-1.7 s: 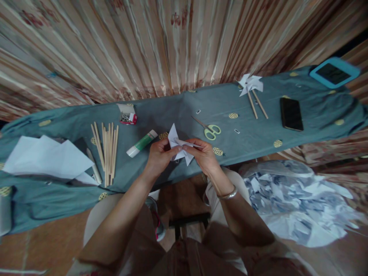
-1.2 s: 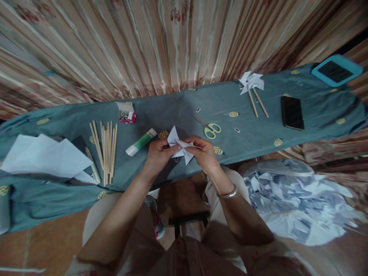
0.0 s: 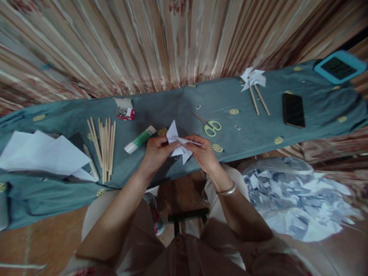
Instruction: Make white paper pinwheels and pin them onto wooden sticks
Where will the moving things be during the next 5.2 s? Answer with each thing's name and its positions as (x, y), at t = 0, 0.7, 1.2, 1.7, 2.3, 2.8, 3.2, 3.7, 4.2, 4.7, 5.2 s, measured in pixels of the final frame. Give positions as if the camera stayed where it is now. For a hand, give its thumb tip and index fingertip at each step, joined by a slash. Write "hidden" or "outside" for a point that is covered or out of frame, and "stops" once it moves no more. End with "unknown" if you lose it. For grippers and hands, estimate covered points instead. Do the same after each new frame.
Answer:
white paper pinwheel: (181, 144) (180, 143) (181, 144) (181, 143) (179, 142) (179, 142) (180, 141) (179, 140) (172, 143) (180, 139) (179, 140)
left hand: (182, 144)/(181, 143) (181, 142)/(180, 142) (182, 145)/(180, 143) (182, 143)/(179, 141) (180, 141)/(178, 138) (180, 141)/(178, 138) (180, 140)/(178, 136) (181, 139)/(176, 136) (171, 140)/(170, 138) (135, 135)/(137, 129) (114, 144)/(116, 134)
right hand: (181, 144)/(183, 142) (181, 142)/(182, 140) (180, 143)/(180, 142) (179, 145)/(180, 145) (179, 144)/(180, 143) (179, 143)/(179, 141) (179, 142)/(179, 139) (179, 141)/(179, 138) (173, 146)/(173, 140) (180, 143)/(182, 138) (180, 144)/(181, 139)

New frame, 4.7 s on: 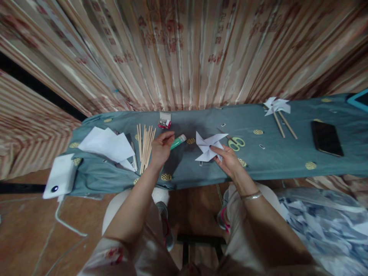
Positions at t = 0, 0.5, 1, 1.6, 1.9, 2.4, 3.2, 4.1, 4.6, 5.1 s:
white paper pinwheel: (209, 146) (209, 146) (210, 147) (207, 162) (216, 158) (215, 161) (215, 163) (214, 162) (215, 162) (216, 152)
wooden stick: hidden hidden (154, 131) (200, 160) (206, 165) (205, 167) (204, 167) (204, 167) (204, 167) (199, 171)
left hand: (174, 137)/(174, 134) (153, 144)/(155, 137) (153, 139)/(155, 135) (205, 160)/(201, 160) (211, 162)/(207, 166) (210, 163)/(206, 168) (209, 166)/(205, 169) (209, 166)/(206, 169) (208, 165)/(204, 169) (210, 165)/(207, 164)
right hand: (210, 148)/(210, 145) (210, 148)/(210, 146) (211, 148)/(210, 146) (212, 163)/(212, 162) (222, 161)/(222, 157) (222, 162)/(222, 157) (225, 163)/(222, 159) (225, 162)/(221, 159) (223, 163)/(221, 160) (219, 152)/(218, 152)

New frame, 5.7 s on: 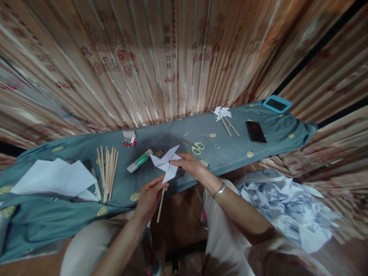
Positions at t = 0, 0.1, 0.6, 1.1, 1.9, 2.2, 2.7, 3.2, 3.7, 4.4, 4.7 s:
white paper pinwheel: (167, 163) (165, 165) (168, 179) (169, 181) (168, 181) (168, 180) (168, 180) (167, 181) (165, 170) (171, 142) (169, 140)
wooden stick: (163, 192) (165, 196) (172, 210) (172, 211) (175, 210) (175, 209) (176, 209) (177, 209) (172, 201) (173, 167) (170, 165)
left hand: (170, 182)/(167, 176) (169, 185)/(166, 179) (174, 195)/(171, 192) (174, 195)/(172, 193) (174, 195)/(173, 194) (174, 194)/(173, 194) (175, 195)/(173, 194) (174, 199)/(173, 196) (174, 194)/(171, 190) (176, 161)/(174, 160) (173, 160)/(171, 159)
right hand: (169, 164)/(170, 161) (166, 167)/(168, 164) (170, 178)/(173, 177) (172, 179)/(172, 178) (172, 178)/(173, 177) (171, 179)/(173, 176) (171, 179)/(172, 176) (169, 183)/(171, 177) (167, 166)/(168, 163) (180, 145)/(180, 145) (177, 145)/(178, 144)

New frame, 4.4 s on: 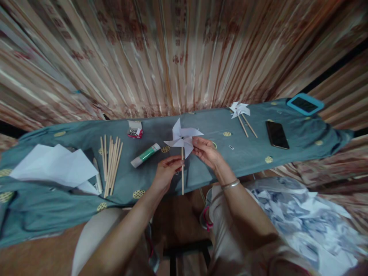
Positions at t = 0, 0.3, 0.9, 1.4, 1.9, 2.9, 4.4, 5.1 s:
wooden stick: (182, 166) (180, 164) stops
left hand: (188, 161)/(183, 158) (184, 159)/(180, 156) (184, 157)/(180, 154) (183, 156)/(180, 152) (184, 156)/(181, 152) (182, 157)/(179, 153) (182, 156)/(180, 151) (183, 158)/(181, 154)
right hand: (193, 142)/(192, 141) (189, 141)/(189, 141) (189, 140)/(189, 138) (185, 140)/(187, 138) (181, 143)/(184, 141) (191, 135)/(191, 136) (181, 143)/(186, 148) (199, 129)/(194, 137)

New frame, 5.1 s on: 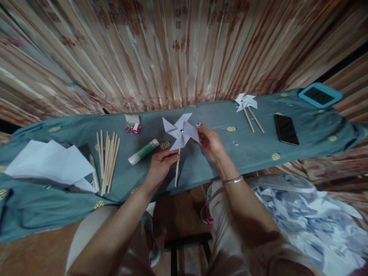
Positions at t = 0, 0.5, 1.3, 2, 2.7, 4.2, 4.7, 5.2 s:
white paper pinwheel: (182, 130) (182, 132) (179, 129) (179, 129) (180, 130) (180, 130) (179, 130) (175, 126)
right hand: (201, 124)/(195, 133) (194, 129)/(196, 136) (189, 134)/(190, 139) (187, 136)/(185, 143) (197, 127)/(195, 132) (187, 135)/(189, 141) (184, 137)/(186, 143) (185, 136)/(182, 144)

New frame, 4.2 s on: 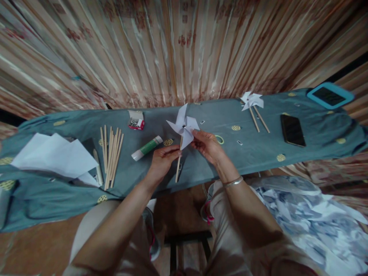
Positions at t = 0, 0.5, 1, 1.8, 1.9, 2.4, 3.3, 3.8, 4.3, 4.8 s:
white paper pinwheel: (184, 126) (183, 126) (180, 123) (183, 126) (184, 126) (189, 135) (181, 137) (179, 135) (175, 133) (175, 131)
wooden stick: (180, 155) (179, 155) (176, 153) (179, 157) (179, 157) (183, 166) (176, 169) (176, 166) (172, 164) (171, 162)
left hand: (184, 152)/(183, 148) (183, 152)/(183, 148) (181, 149)/(180, 145) (184, 152)/(181, 149) (184, 153)/(181, 149) (189, 161)/(186, 157) (180, 164)/(178, 161) (180, 163)/(179, 158) (176, 160)/(176, 155) (175, 159)/(175, 154)
right hand: (192, 132)/(193, 138) (189, 134)/(189, 140) (190, 133)/(186, 141) (208, 125)/(200, 132) (208, 127)/(201, 134) (209, 132)/(202, 136) (189, 145)/(188, 148) (183, 144)/(185, 149) (183, 147)/(181, 154) (207, 142)/(205, 148)

